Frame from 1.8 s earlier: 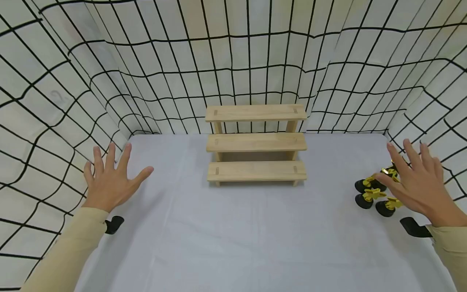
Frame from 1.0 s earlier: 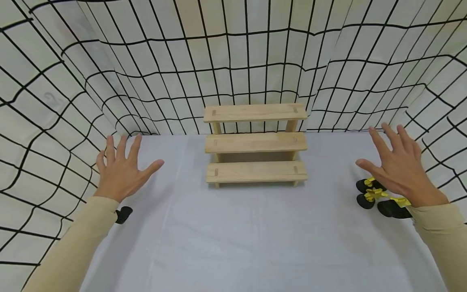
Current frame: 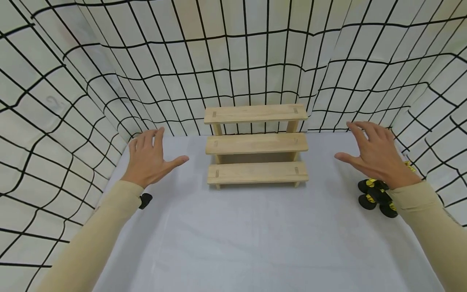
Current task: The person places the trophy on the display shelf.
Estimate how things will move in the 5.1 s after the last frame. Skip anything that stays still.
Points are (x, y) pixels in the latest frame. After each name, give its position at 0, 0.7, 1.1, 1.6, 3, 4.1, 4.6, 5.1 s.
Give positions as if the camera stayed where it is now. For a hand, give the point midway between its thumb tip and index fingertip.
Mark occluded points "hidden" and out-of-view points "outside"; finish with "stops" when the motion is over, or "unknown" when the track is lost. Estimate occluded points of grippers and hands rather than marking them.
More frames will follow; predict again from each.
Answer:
three-tier wooden display shelf: (257, 144) (257, 144) (257, 144) (257, 144) (257, 145) (257, 149) (257, 156) (257, 164)
left hand: (167, 143) (184, 146) (194, 146) (205, 146) (214, 150) (213, 154) (212, 161) (211, 170)
right hand: (331, 140) (320, 141) (309, 141) (298, 142) (281, 147) (283, 153) (284, 160) (285, 167)

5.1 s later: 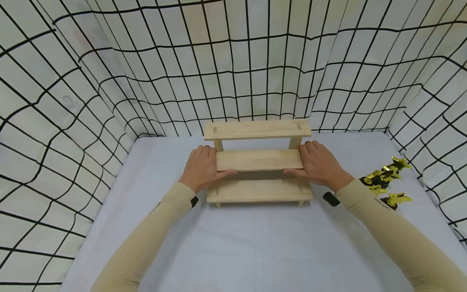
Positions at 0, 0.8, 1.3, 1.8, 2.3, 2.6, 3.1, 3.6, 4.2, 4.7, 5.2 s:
three-tier wooden display shelf: (259, 161) (261, 172) stops
left hand: (214, 167) (215, 179) stops
right hand: (286, 164) (288, 176) (289, 176) (297, 171) (312, 166) (323, 162) (347, 161) (373, 167) (394, 173) (396, 181) (383, 191)

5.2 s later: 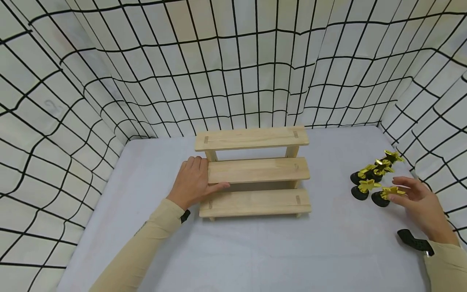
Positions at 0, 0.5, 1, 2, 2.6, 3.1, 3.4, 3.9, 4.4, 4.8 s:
right hand: (376, 186) (370, 192) (369, 197) (370, 197) (371, 195) stops

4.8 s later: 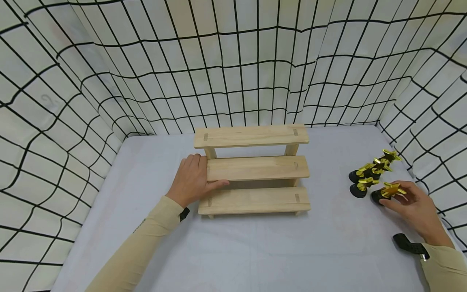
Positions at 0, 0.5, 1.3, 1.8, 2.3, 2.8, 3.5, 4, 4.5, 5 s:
gold star trophy with black base: (385, 193) (386, 190) (384, 183) (377, 179) (367, 174) (360, 171) (349, 168) (337, 172) (324, 176) (307, 181)
right hand: (372, 193) (375, 190) (373, 185) (367, 179) (358, 176) (349, 172) (340, 169) (328, 172) (314, 177) (298, 182)

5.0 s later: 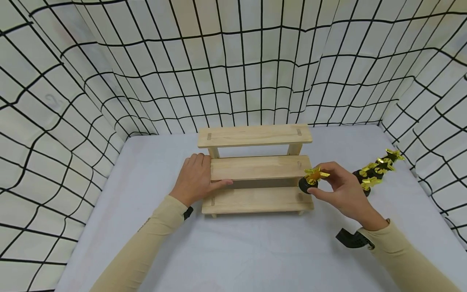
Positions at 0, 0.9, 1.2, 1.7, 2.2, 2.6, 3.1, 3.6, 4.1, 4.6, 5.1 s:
gold star trophy with black base: (311, 180) (283, 191) (274, 193) (258, 196) (247, 200) (241, 200) (234, 201) (228, 202) (225, 200) stops
right hand: (302, 181) (273, 192) (265, 195) (249, 197) (236, 200) (230, 201) (223, 202) (217, 202) (214, 201) stops

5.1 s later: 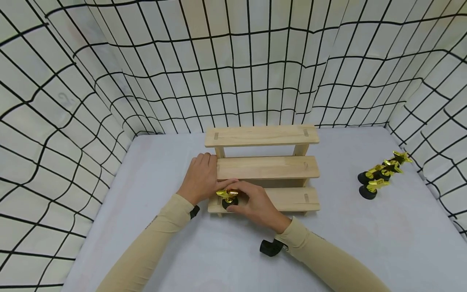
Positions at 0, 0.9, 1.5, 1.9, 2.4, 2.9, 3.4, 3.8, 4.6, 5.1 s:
right hand: (217, 200) (247, 199) (282, 182) (308, 168) (348, 159) (377, 160) (383, 168) (378, 177) (367, 186) (361, 188)

